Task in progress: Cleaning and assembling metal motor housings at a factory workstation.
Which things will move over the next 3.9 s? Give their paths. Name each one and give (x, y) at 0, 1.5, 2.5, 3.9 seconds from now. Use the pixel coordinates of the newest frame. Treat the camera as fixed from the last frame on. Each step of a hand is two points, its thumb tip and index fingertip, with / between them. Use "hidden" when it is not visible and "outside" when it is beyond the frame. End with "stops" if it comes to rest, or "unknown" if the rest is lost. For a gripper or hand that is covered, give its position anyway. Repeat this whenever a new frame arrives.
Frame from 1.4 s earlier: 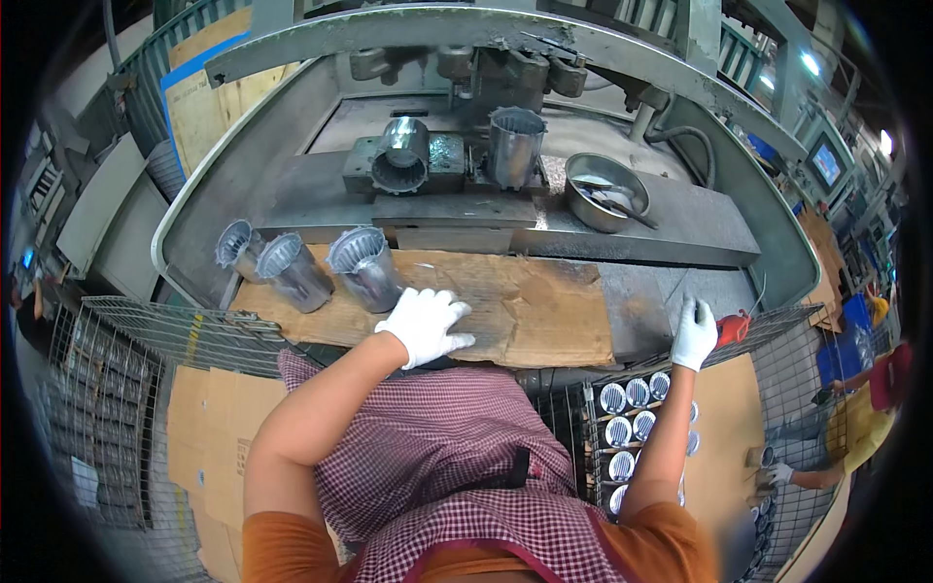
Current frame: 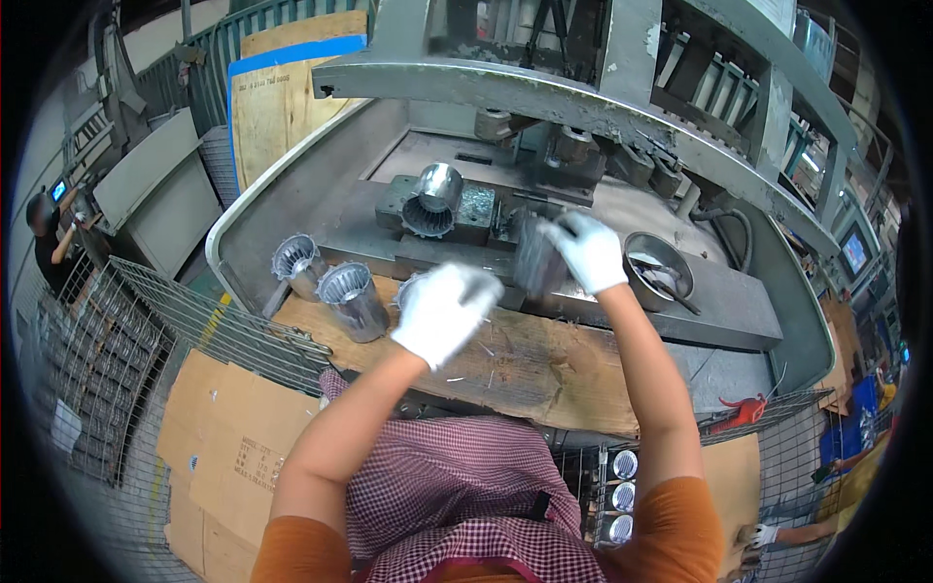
ribbed metal motor housing: (538, 257) (531, 357) (531, 357) (581, 372)
ribbed metal motor housing: (433, 200) (538, 206) (530, 215) (530, 215)
ribbed metal motor housing: (414, 296) (429, 320) (414, 198) (443, 211)
red air blow gun: (745, 412) (745, 412) (745, 412) (607, 433)
left hand: (498, 292)/(486, 280) (477, 282)/(430, 280) (447, 207)/(427, 207) (583, 403)/(590, 367)
right hand: (542, 230)/(556, 229) (526, 247)/(542, 250) (717, 380)/(712, 387) (589, 439)/(582, 435)

